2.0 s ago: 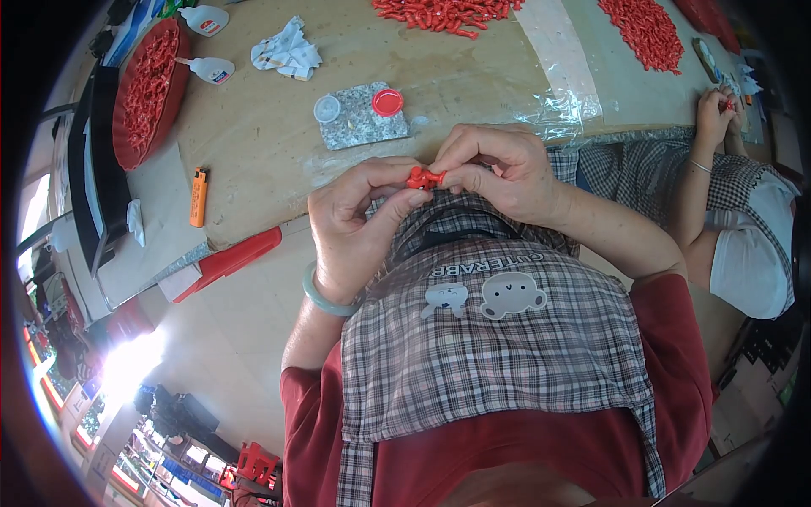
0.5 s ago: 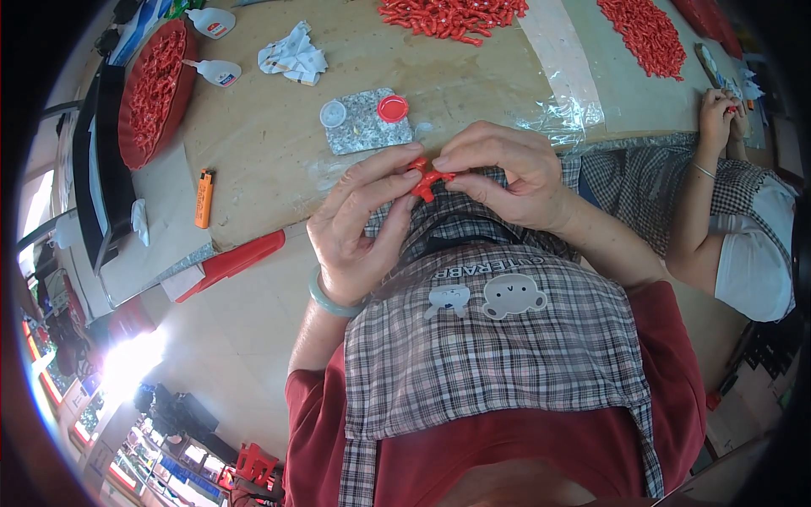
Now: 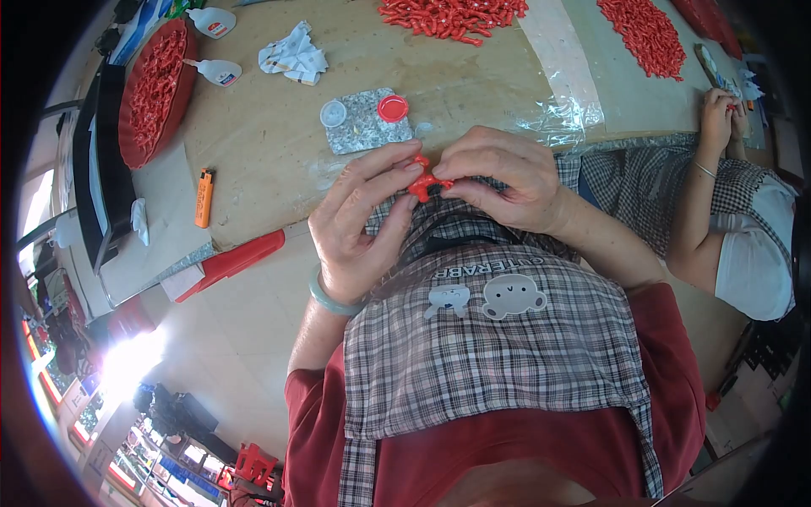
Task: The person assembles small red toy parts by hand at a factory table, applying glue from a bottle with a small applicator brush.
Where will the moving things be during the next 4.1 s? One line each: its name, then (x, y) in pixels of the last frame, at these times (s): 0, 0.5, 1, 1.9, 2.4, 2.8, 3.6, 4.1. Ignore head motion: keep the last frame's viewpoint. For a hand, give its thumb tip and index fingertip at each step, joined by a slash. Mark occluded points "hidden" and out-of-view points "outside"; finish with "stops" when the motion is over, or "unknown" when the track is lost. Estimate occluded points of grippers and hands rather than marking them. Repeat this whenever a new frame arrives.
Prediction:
right hand: (447, 190)/(441, 169) (440, 205)/(440, 184) (439, 209)/(439, 190) (440, 195)/(432, 188) (439, 197)/(433, 187) (440, 193)/(433, 185) (438, 198)/(431, 182) (449, 182)/(440, 168)

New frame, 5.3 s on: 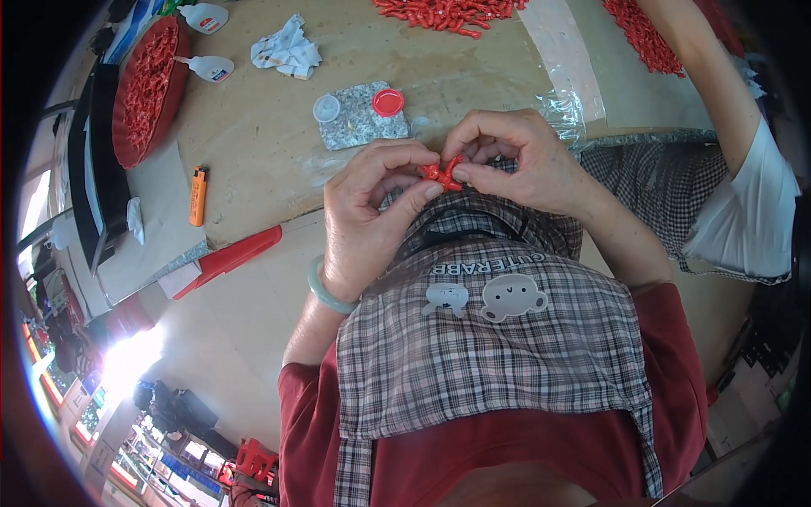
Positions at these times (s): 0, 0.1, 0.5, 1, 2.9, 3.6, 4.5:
left hand: (436, 186)/(432, 156) (437, 187)/(433, 157) (436, 185)/(434, 162) (434, 183)/(431, 156) (429, 183)/(424, 159) (429, 181)/(425, 160) (417, 163)/(421, 135)
right hand: (460, 172)/(453, 160) (458, 172)/(453, 162) (454, 175)/(452, 168) (455, 172)/(450, 165) (447, 175)/(445, 168) (447, 173)/(445, 167) (463, 169)/(441, 145)

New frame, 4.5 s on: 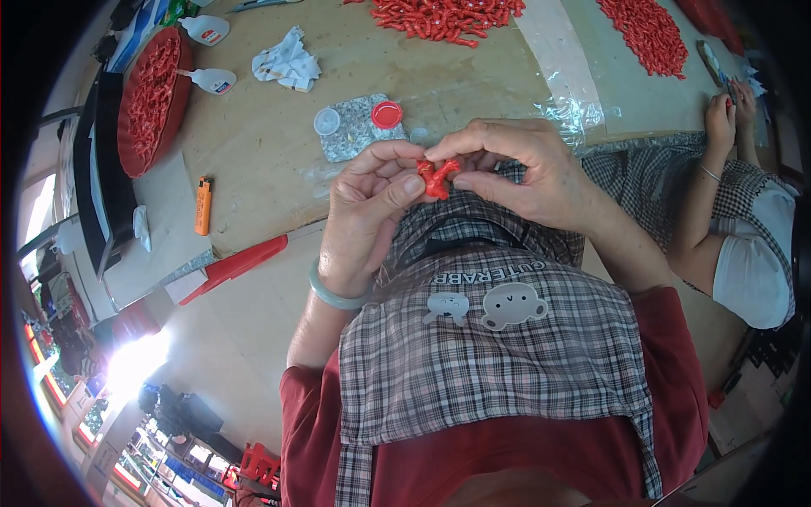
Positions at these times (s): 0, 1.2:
small red plastic toy figure: (436, 179) (470, 195)
left hand: (414, 177)/(418, 149) (464, 216)/(473, 179)
right hand: (460, 182)/(437, 159) (478, 183)/(466, 171)

